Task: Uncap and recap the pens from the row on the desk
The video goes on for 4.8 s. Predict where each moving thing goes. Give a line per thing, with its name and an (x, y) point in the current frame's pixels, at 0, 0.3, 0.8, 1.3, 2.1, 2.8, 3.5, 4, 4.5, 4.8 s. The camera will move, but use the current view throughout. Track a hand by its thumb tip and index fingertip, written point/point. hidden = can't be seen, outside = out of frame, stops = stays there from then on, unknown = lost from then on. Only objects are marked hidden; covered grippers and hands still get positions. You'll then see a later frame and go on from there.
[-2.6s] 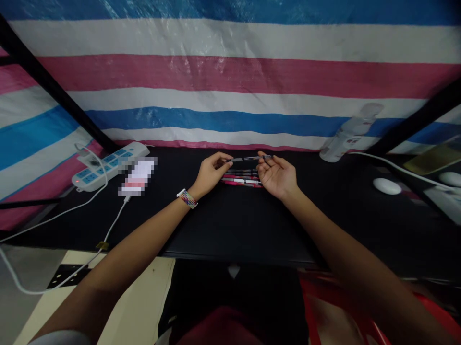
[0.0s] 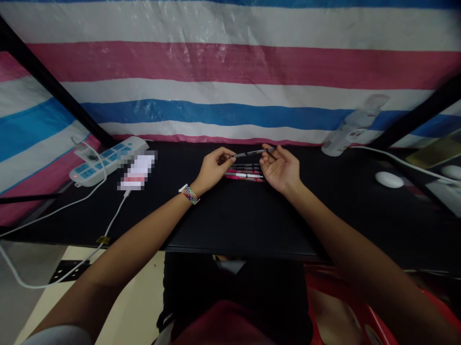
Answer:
black pen: (251, 153) (250, 154) (243, 158) (240, 164) (247, 164) stops
pink pen: (245, 179) (245, 179) (245, 179) (245, 179) (245, 179) (245, 179) (241, 183) (243, 175) (246, 161) (242, 158)
left hand: (236, 159)/(236, 157) (234, 158)/(234, 157) (225, 157)/(229, 155) (222, 160)/(227, 159) (231, 155)/(236, 155) (229, 157)/(235, 156) (230, 156)/(235, 157) (234, 156)/(237, 157) (238, 161)/(240, 159) (233, 160)/(235, 157)
right hand: (276, 144)/(267, 144) (266, 146)/(265, 150) (259, 158)/(255, 157) (257, 164)/(251, 163) (256, 159)/(247, 156) (246, 168)/(244, 175) (239, 184)/(239, 185) (241, 175)/(239, 178) (253, 155)/(256, 164) (257, 155)/(259, 158)

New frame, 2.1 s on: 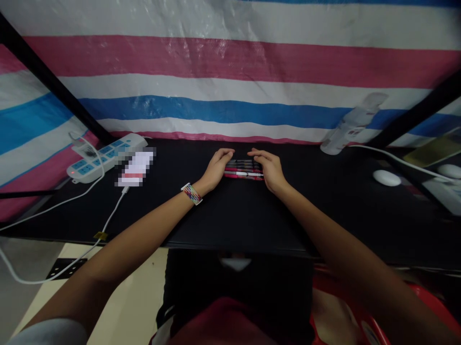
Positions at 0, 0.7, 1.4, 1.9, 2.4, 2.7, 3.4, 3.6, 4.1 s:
pink pen: (243, 177) (243, 177) (239, 181) (242, 172) (245, 158) (241, 155) (242, 155) (239, 153) (243, 154)
left hand: (230, 152)/(235, 153) (228, 155)/(234, 154) (229, 154)/(234, 154) (233, 153)/(236, 154) (237, 158)/(238, 156) (232, 157)/(234, 154) (230, 150)/(227, 156) (231, 155)/(228, 151) (234, 148)/(229, 165)
right hand: (255, 157)/(246, 154) (245, 165)/(243, 172) (238, 181)/(238, 182) (240, 172)/(238, 175) (252, 153)/(255, 161) (256, 152)/(258, 155) (252, 153)/(252, 154) (253, 151)/(252, 152) (256, 148)/(255, 149)

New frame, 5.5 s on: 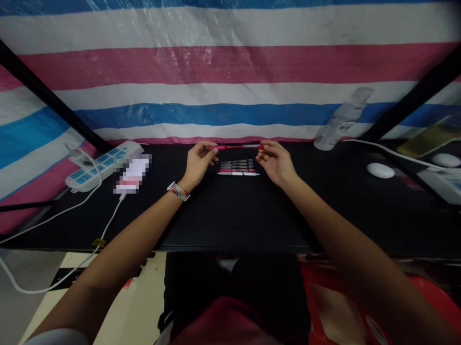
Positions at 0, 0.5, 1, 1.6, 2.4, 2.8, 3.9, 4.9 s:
pink pen: (239, 147) (238, 148) (234, 155) (236, 154) (239, 153) (240, 151) stops
left hand: (218, 148)/(216, 147) (217, 142)/(214, 154) (223, 149)/(219, 164) (222, 150)/(224, 145) (228, 156)/(227, 153) stops
right hand: (263, 146)/(263, 143) (262, 147)/(263, 144) (251, 152)/(251, 150) (251, 152)/(251, 150) (259, 148)/(249, 147) (260, 145)/(250, 144) (263, 147)/(253, 145) (264, 146)/(254, 141)

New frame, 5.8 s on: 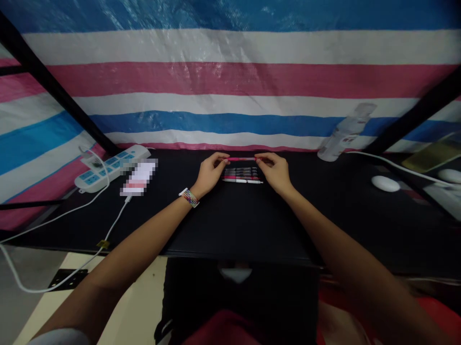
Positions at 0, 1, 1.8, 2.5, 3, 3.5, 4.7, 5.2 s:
pink pen: (242, 159) (238, 171) stops
white pen: (243, 181) (243, 181) (243, 181) (237, 188) (243, 167) (237, 161) (238, 162) (250, 156)
left hand: (227, 159)/(230, 156) (233, 159)/(235, 154) (230, 162)/(233, 166) (226, 165)/(233, 165) (236, 165)/(239, 168) (228, 159)/(228, 163) (228, 156)/(224, 170) (221, 154)/(220, 155)
right hand: (257, 159)/(254, 157) (251, 162)/(247, 155) (250, 171)/(243, 167) (236, 191)/(237, 191) (246, 171)/(245, 172) (255, 160)/(254, 160) (255, 159)/(254, 159) (263, 155)/(263, 154)

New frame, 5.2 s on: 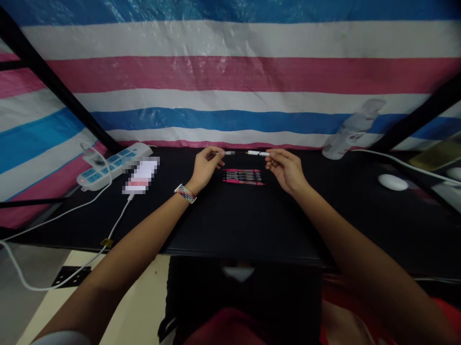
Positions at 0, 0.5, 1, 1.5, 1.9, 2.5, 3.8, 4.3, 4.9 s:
white pen: (256, 153) (256, 154) (257, 156) (257, 156) (256, 158) (246, 161) (246, 160) (244, 159) (249, 156)
left hand: (225, 152)/(223, 153) (226, 146)/(222, 161) (225, 144)/(222, 164) (222, 143)/(220, 166) (225, 145)/(222, 167) (234, 157)/(230, 165) (232, 158)/(230, 165) (234, 158)/(232, 162) (234, 159)/(234, 158)
right hand: (268, 152)/(268, 151) (268, 153)/(267, 152) (269, 154)/(267, 154) (269, 150)/(268, 155) (266, 151)/(266, 157) (258, 158)/(259, 160) (258, 157)/(260, 159) (258, 157)/(260, 159) (271, 154)/(263, 151)

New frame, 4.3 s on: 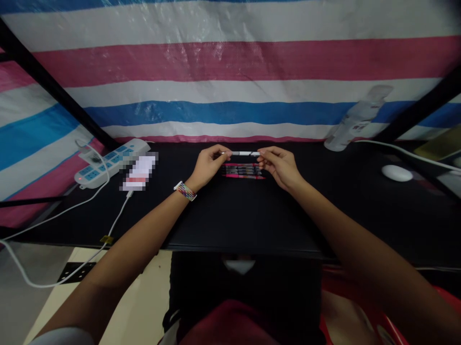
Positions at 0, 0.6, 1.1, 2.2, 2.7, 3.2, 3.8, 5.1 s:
left hand: (233, 152)/(231, 156) (233, 153)/(233, 152) (232, 152)/(232, 151) (233, 154)/(234, 153) (234, 154)/(234, 153) (234, 154)/(234, 154) (228, 154)/(231, 151) (222, 161)/(228, 161)
right hand: (258, 150)/(260, 152) (271, 147)/(263, 144) (272, 142)/(261, 144) (272, 148)/(265, 144) (273, 145)/(266, 143) (272, 143)/(264, 142) (259, 154)/(257, 153) (238, 181)/(236, 186)

